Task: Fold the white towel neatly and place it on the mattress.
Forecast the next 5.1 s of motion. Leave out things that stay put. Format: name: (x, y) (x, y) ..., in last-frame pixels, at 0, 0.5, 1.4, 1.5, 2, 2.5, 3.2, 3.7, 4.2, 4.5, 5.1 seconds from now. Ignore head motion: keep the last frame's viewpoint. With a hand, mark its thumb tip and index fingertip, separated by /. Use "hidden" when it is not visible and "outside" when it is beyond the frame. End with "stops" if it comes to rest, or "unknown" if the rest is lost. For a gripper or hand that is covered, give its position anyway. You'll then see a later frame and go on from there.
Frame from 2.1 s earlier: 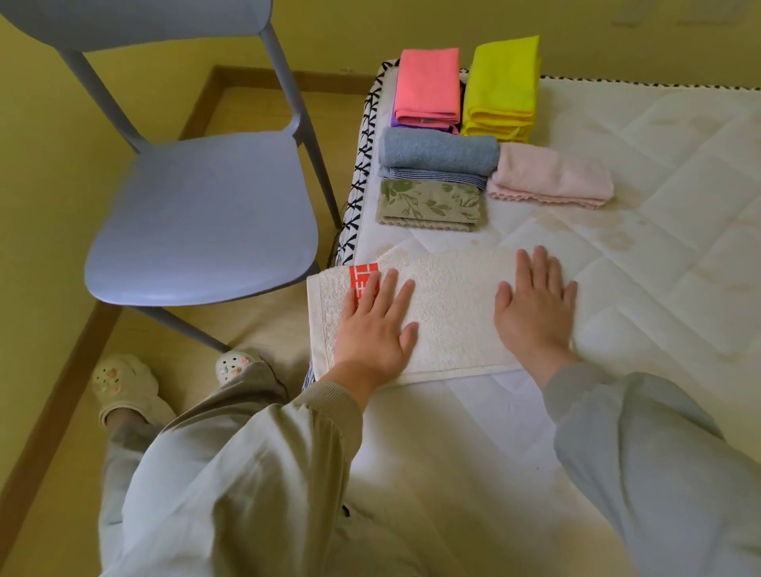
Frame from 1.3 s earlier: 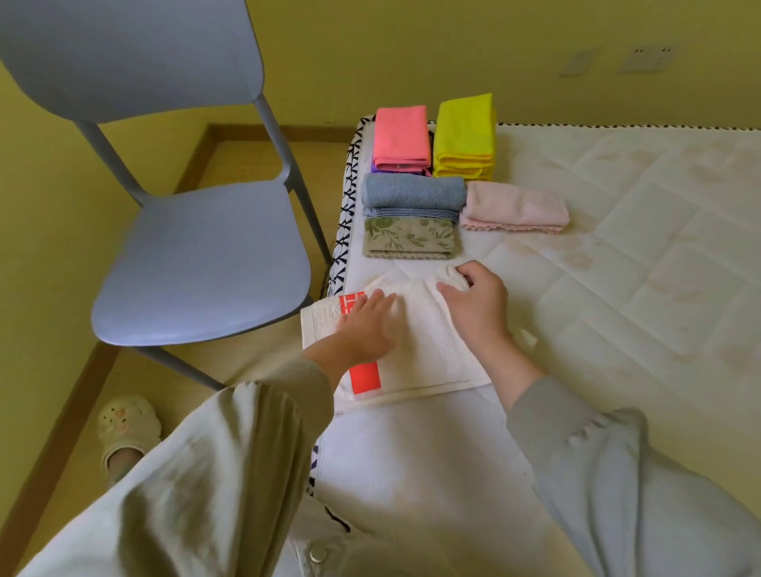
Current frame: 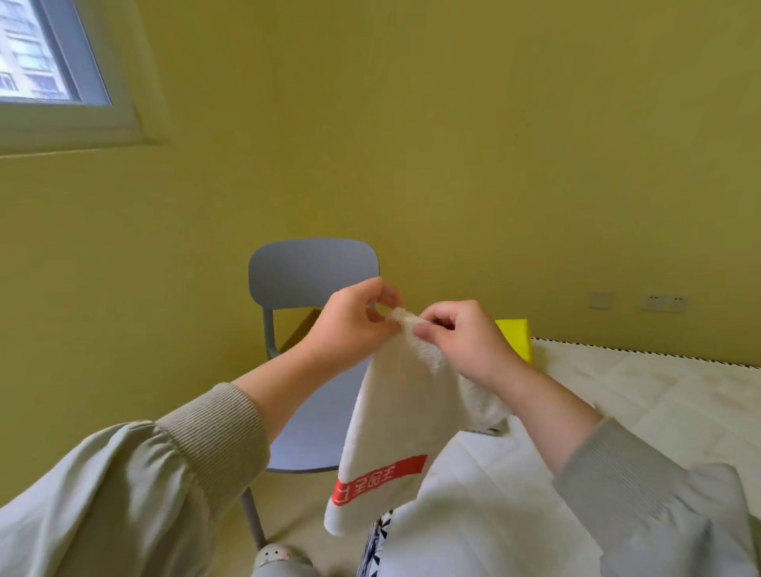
white towel with red stripe: (404, 416) (396, 418) (391, 420) (384, 406) (409, 406) (345, 410) (307, 423) (333, 409) (371, 419) (415, 455) (461, 506)
left hand: (392, 323)/(403, 311) (356, 319)/(369, 299) (369, 283)/(351, 281) (380, 274)/(361, 269) (384, 281)/(366, 292) (337, 272)/(313, 296) (303, 276)/(285, 302) (291, 290)/(269, 315) (312, 292)/(308, 317) (351, 335)/(374, 346) (406, 404)/(403, 414)
right hand: (413, 328)/(417, 339) (378, 296)/(381, 309) (385, 286)/(397, 295) (393, 270)/(394, 282) (390, 276)/(395, 290) (433, 325)/(427, 332) (411, 344)/(408, 330) (425, 315)/(421, 322) (438, 323)/(429, 317) (475, 342)/(462, 347) (486, 407)/(500, 414)

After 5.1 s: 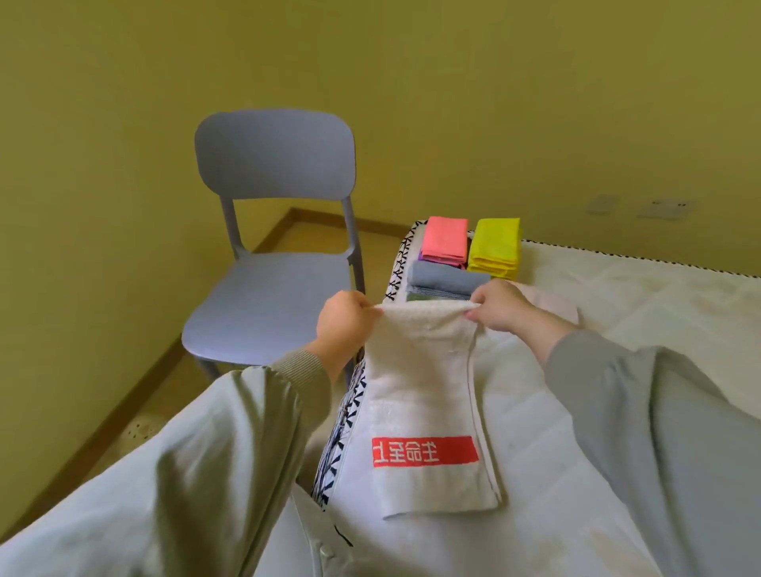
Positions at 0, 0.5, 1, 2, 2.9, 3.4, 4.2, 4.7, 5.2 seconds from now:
white towel with red stripe: (428, 407) (423, 407) (425, 417) (425, 427) (426, 435) (424, 417) (426, 430) (413, 387) (409, 392)
left hand: (378, 308)/(374, 319) (371, 327)/(373, 327) (377, 360)/(366, 344) (355, 391)/(368, 376) (393, 392)/(382, 371) (373, 397)/(382, 384) (391, 424)/(390, 394) (371, 381)/(380, 358) (383, 404)/(377, 396)
right hand: (464, 314)/(478, 320) (443, 323)/(447, 321) (449, 349)/(459, 343) (456, 383)/(458, 366) (447, 396)/(446, 377) (468, 398)/(456, 381) (446, 422)/(442, 388) (443, 381)/(440, 358) (430, 406)/(439, 388)

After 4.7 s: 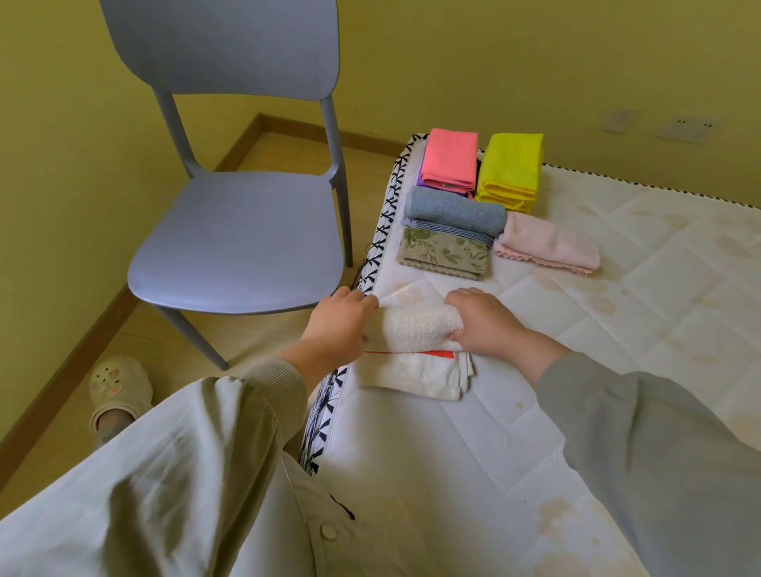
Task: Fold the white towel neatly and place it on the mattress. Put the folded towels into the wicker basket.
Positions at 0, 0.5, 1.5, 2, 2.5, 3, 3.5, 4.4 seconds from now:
white towel with red stripe: (414, 343) (411, 350) (414, 367) (427, 321) (451, 288) (445, 284) (500, 284) hidden
left hand: (363, 332)/(373, 305) (379, 363)/(370, 351) (381, 379)/(386, 344) (405, 316)/(396, 302) (414, 271)/(398, 255) (424, 291)/(427, 263) (358, 237)/(351, 186) unknown
right hand: (447, 331)/(443, 305) (433, 362)/(442, 341) (436, 384)/(432, 360) (459, 327)/(452, 311) (497, 286)/(496, 289) (464, 284)/(474, 286) (404, 223)/(419, 202) unknown

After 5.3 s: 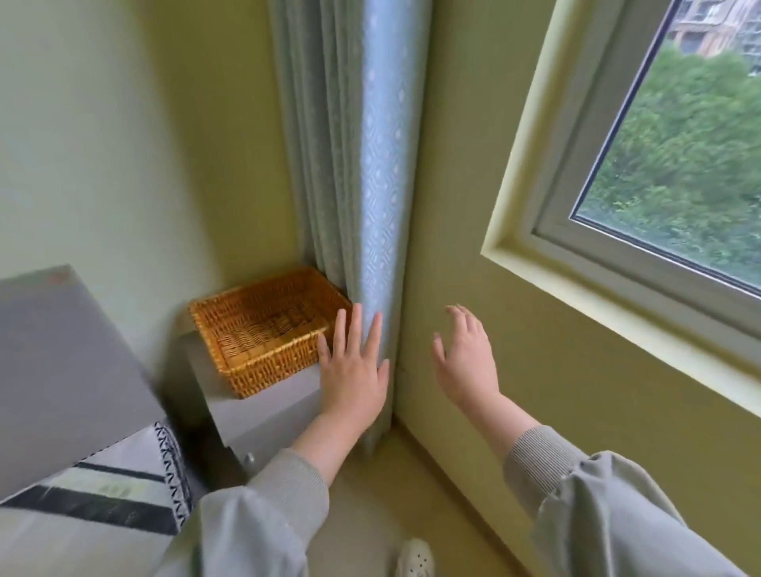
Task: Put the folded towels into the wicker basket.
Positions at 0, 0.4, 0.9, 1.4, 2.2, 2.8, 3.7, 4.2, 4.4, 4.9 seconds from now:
wicker basket: (274, 330) (274, 330) (274, 322) (280, 338) (310, 388) outside hidden hidden hidden hidden
left hand: (388, 360)/(374, 309) (299, 319)/(285, 291) (272, 354)/(270, 358) (269, 344)/(280, 344) (256, 368)/(257, 360) (451, 485)/(448, 476) outside outside outside outside
right hand: (437, 334)/(449, 309) (341, 296)/(348, 290) (308, 318)/(313, 334) (299, 347)/(304, 347) (350, 376)/(345, 376) outside unknown

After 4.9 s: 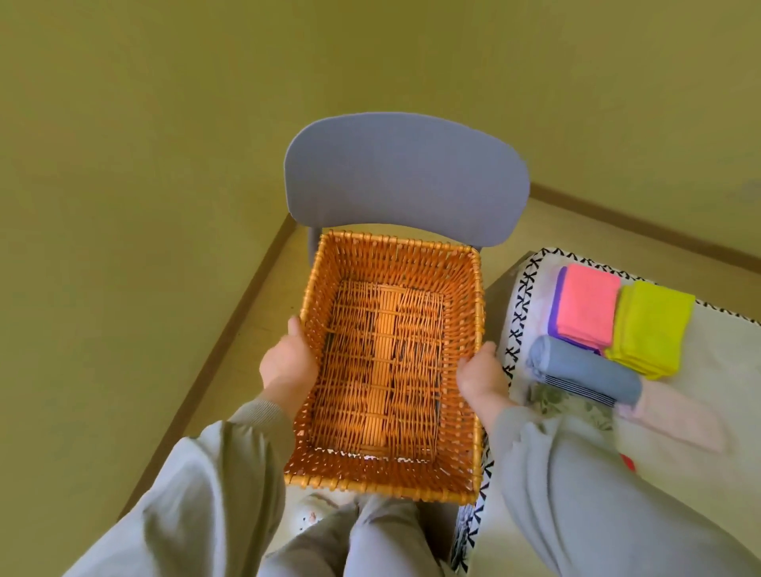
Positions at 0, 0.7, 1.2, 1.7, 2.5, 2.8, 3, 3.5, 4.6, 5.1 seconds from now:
white towel with red stripe: (628, 464) (628, 464) (591, 485) (591, 496) (560, 481) (543, 474) (540, 476) (559, 495) (266, 441) (267, 431)
green leaf-patterned towel: (573, 407) (573, 407) (573, 407) (573, 407) (573, 407) (560, 410) (562, 412) (574, 431) (343, 396) (337, 392)
wicker basket: (386, 366) (386, 391) stops
left hand: (292, 352)/(290, 317) (432, 398)/(423, 361) (550, 450)/(518, 423) (550, 455)/(531, 438) (534, 435)/(529, 425) (507, 424)/(513, 427) (511, 429)/(503, 428) (537, 438)/(525, 438) (239, 389)/(250, 387) (244, 378)/(260, 377)
right hand: (470, 356)/(478, 356) (505, 371)/(499, 386) (564, 450)/(567, 445) (558, 485)/(564, 470) (551, 448)/(552, 436) (572, 408)/(573, 394) (560, 419)/(565, 392) (561, 431)/(568, 422) (338, 395)/(354, 382) (330, 396)/(340, 392)

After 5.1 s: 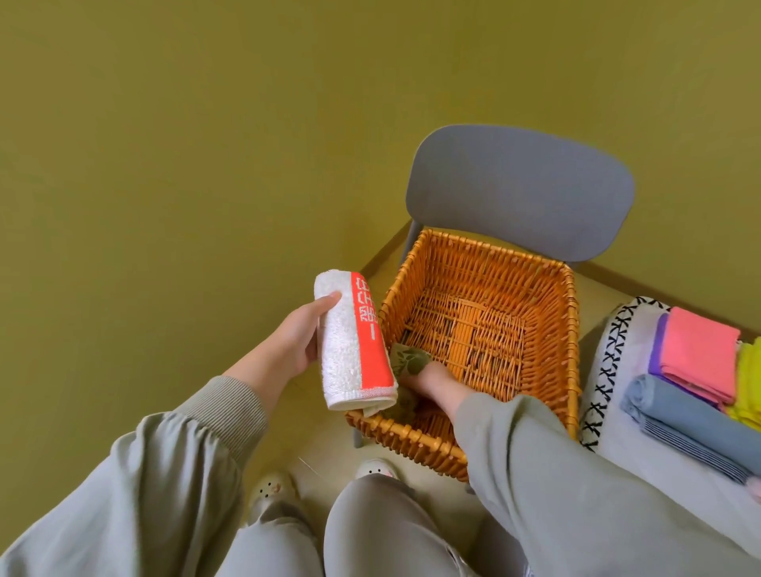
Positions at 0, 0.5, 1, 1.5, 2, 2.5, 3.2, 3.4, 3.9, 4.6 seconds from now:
white towel with red stripe: (354, 341) (427, 334) (501, 376) (450, 392) (440, 398) (442, 396) (450, 391) (449, 392) (450, 380) (450, 380)
green leaf-patterned towel: (405, 378) (403, 415) (412, 394) (406, 386) (405, 385) (401, 396) (399, 373) stops
wicker basket: (472, 351) (472, 351) (472, 351) (472, 351) (472, 351) (472, 351) (460, 352) stops
left hand: (344, 296)/(352, 309) (423, 289)/(422, 297) (430, 359)/(442, 333) (386, 418)/(417, 359) (389, 413)/(416, 360) (405, 378)/(421, 344) (463, 424)/(474, 372) (464, 418)/(473, 367) (529, 381)/(532, 337) (690, 438)/(712, 404)
right hand: (400, 375)/(408, 380) (434, 328)/(422, 334) (488, 376)/(494, 367) (441, 404)/(445, 395) (429, 405)/(432, 397) (430, 399)/(445, 407) (536, 362)/(536, 343) (536, 360)/(538, 341) (589, 366)/(582, 346) outside

